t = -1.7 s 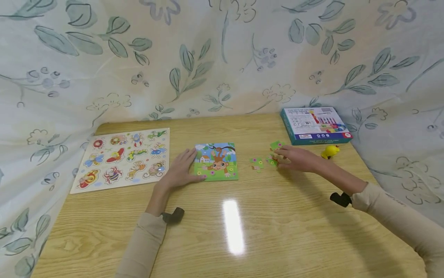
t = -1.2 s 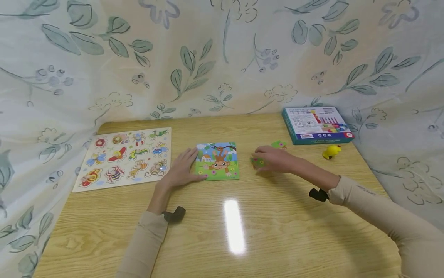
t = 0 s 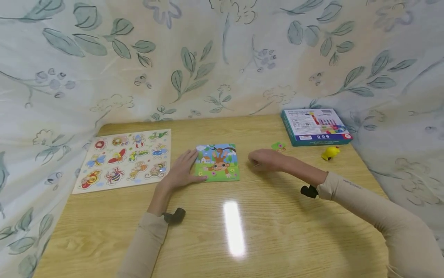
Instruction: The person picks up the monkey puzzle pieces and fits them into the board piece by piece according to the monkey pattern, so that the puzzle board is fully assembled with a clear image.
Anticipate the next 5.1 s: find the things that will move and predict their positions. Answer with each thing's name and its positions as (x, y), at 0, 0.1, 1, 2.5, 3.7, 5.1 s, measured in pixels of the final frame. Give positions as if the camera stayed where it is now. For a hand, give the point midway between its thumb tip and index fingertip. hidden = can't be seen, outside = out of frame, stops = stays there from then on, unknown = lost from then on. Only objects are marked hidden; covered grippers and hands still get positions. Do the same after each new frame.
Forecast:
green puzzle piece with yellow and pink flowers: (254, 163) (251, 166) (244, 164) (230, 165) (202, 169) (201, 170)
right hand: (257, 169) (254, 171) (241, 169) (233, 165) (210, 171) (207, 175)

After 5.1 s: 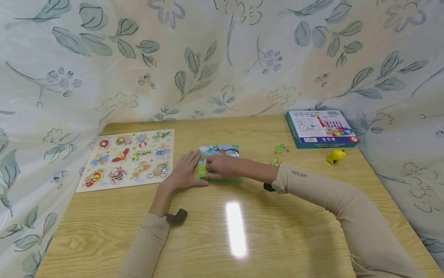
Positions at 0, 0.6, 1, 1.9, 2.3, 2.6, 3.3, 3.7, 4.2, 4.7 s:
green puzzle piece with monkey face part: (281, 149) (281, 149) (281, 149) (281, 149) (281, 149) (281, 149) (280, 149) (279, 149) (274, 141) (258, 150)
right hand: (210, 176) (210, 177) (219, 162) (280, 162) (284, 157) (281, 149) (279, 151) (280, 151) (275, 142) (259, 143)

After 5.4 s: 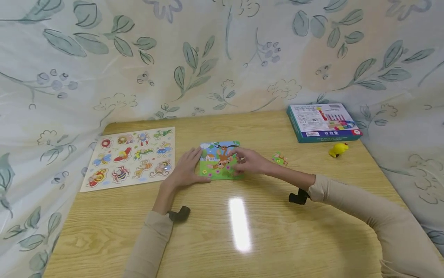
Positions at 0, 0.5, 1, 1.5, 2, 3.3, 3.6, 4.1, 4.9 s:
green puzzle piece with monkey face part: (230, 161) (219, 166) (218, 169) (216, 171) (216, 172) (217, 174) (221, 173) stops
right hand: (231, 163) (219, 167) (223, 173) (224, 172) (220, 170) (220, 174) (248, 161) (285, 159) (277, 160)

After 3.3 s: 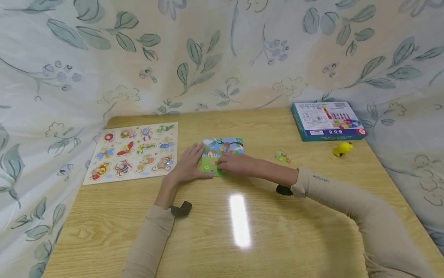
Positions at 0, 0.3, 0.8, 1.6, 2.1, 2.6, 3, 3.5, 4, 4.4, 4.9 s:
green and orange flowered puzzle piece: (282, 157) (282, 157) (282, 157) (279, 157) (275, 159) (268, 160) (263, 156) (261, 156) (251, 155) (237, 167) (235, 168)
right hand: (222, 170) (251, 158) (288, 156) (279, 158) (273, 160) (268, 160) (266, 157) (265, 156) (252, 153) (238, 159) (234, 162)

